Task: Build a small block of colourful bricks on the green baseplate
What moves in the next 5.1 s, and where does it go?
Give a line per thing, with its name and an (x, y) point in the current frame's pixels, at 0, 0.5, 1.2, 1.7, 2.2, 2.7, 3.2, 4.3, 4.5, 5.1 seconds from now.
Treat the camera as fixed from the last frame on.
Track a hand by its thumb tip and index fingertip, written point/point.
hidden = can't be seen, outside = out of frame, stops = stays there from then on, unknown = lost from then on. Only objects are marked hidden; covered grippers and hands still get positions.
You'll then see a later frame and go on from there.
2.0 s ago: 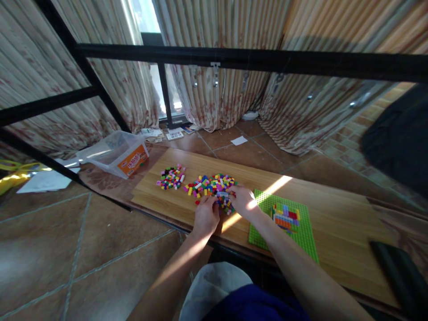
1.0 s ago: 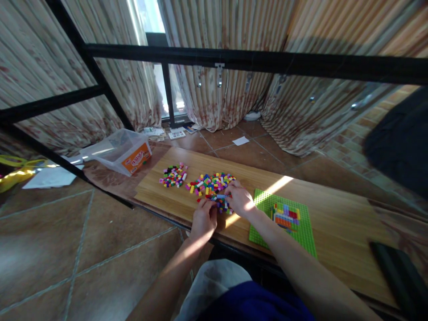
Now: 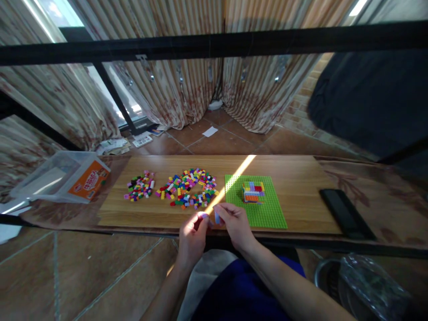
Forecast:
long pale blue brick: (217, 215) (210, 202) (192, 193) stops
small yellow brick: hidden hidden hidden (181, 182) (182, 194) (180, 207) (178, 209) (184, 210) (179, 208) (180, 205)
small purple brick: hidden hidden hidden hidden (190, 196) (191, 205) (189, 207) (194, 206) (194, 208) hidden
left hand: (210, 217)/(212, 223) (196, 200)/(198, 203) (188, 189)/(190, 190) (184, 187)/(183, 183) (189, 198)/(189, 197) (187, 211)/(185, 199) (187, 212)/(186, 206) (192, 211)/(190, 207) (189, 207)/(186, 204) (195, 204)/(188, 203)
right hand: (215, 207)/(213, 214) (211, 193)/(211, 201) (189, 174)/(187, 171) (184, 178)/(183, 182) (190, 188)/(189, 190) (190, 211)/(188, 196) (190, 211)/(189, 208) (193, 195)/(198, 204) (193, 197)/(198, 204) (193, 201)/(196, 208)

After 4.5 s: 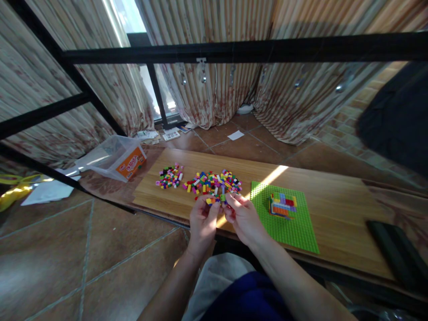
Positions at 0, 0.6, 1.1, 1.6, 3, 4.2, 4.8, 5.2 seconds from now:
left hand: (219, 203)/(216, 200) (224, 201)/(217, 199) (223, 197)/(216, 195) (218, 185)/(216, 186) (225, 186)/(222, 189) (219, 189)/(216, 194) (223, 192)/(221, 197) (223, 191)/(223, 197)
right hand: (227, 194)/(229, 202) (223, 199)/(224, 206) (227, 191)/(228, 199) (226, 185)/(221, 184) (224, 187)/(224, 188) (226, 187)/(221, 186) (221, 190)/(219, 186) (222, 189)/(218, 187)

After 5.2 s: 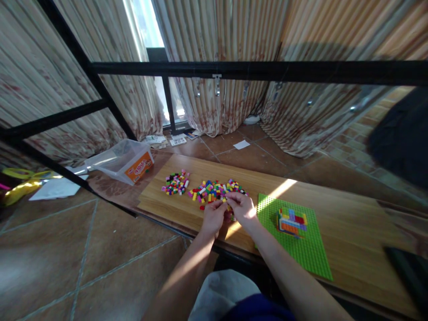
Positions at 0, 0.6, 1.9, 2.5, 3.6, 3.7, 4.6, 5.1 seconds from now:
left hand: (230, 203)/(229, 208) (222, 198)/(223, 203) (218, 190)/(216, 185) (236, 210)/(234, 197) (242, 214)/(240, 211) (241, 214)/(239, 210) (237, 215)/(236, 208) (241, 212)/(241, 215)
right hand: (228, 200)/(224, 197) (232, 197)/(228, 196) (234, 201)/(231, 200) (236, 208)/(232, 200) (242, 211)/(238, 208) (242, 211)/(237, 209) (246, 206)/(240, 217) (244, 211)/(235, 210)

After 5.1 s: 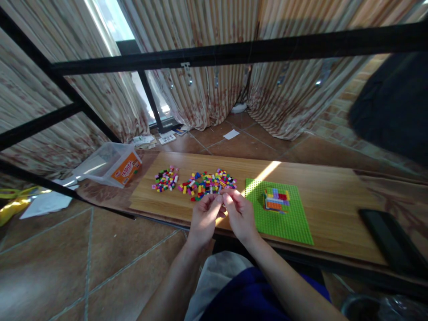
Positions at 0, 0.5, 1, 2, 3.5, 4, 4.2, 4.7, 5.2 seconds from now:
right hand: (226, 196)/(219, 196) (224, 200)/(219, 206) (228, 199)/(222, 207) (212, 186)/(213, 187) (213, 185)/(210, 185) (194, 175)/(193, 176) (196, 177)/(194, 178) (197, 179)/(193, 180) (210, 203)/(210, 199)

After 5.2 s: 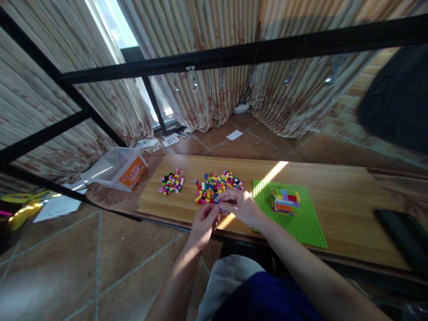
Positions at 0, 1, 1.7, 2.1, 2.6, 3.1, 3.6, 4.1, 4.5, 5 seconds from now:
left hand: (221, 207)/(219, 213) (225, 212)/(225, 218) (231, 216)/(228, 226) (221, 208)/(221, 216) (215, 191)/(216, 188) (205, 192)/(208, 194) (199, 204)/(202, 203) stops
right hand: (218, 206)/(217, 201) (235, 216)/(232, 210) (230, 221)/(226, 219) (239, 208)/(237, 208) (220, 184)/(217, 184) (213, 181)/(211, 184) (210, 200)/(206, 199) (205, 201)/(204, 199) stops

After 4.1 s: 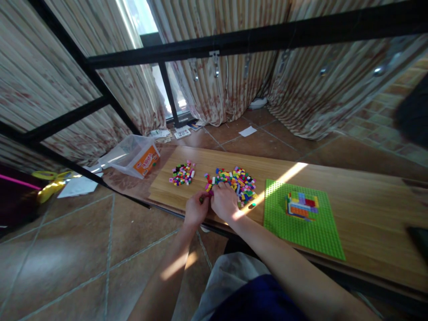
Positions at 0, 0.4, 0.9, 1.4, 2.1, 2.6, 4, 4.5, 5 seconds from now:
small lime green brick: hidden hidden hidden hidden hidden hidden (222, 204) (225, 209) (230, 215)
small magenta brick: hidden hidden hidden hidden (242, 183) hidden (246, 198) (247, 203) (248, 207)
left hand: (207, 198)/(211, 196) (207, 197)/(210, 195) (208, 196)/(210, 194) (217, 192)/(219, 193) (223, 194)/(225, 193) (227, 193)/(227, 201) (233, 199)/(234, 199) (243, 211)/(245, 200) (242, 212)/(242, 206)
right hand: (214, 195)/(214, 193) (215, 194)/(214, 192) (214, 194)/(216, 192) (222, 195)/(220, 192) (234, 185)/(234, 180) (232, 193)/(232, 197) (253, 186)/(241, 188) (258, 194)/(244, 197) (250, 206)/(246, 206)

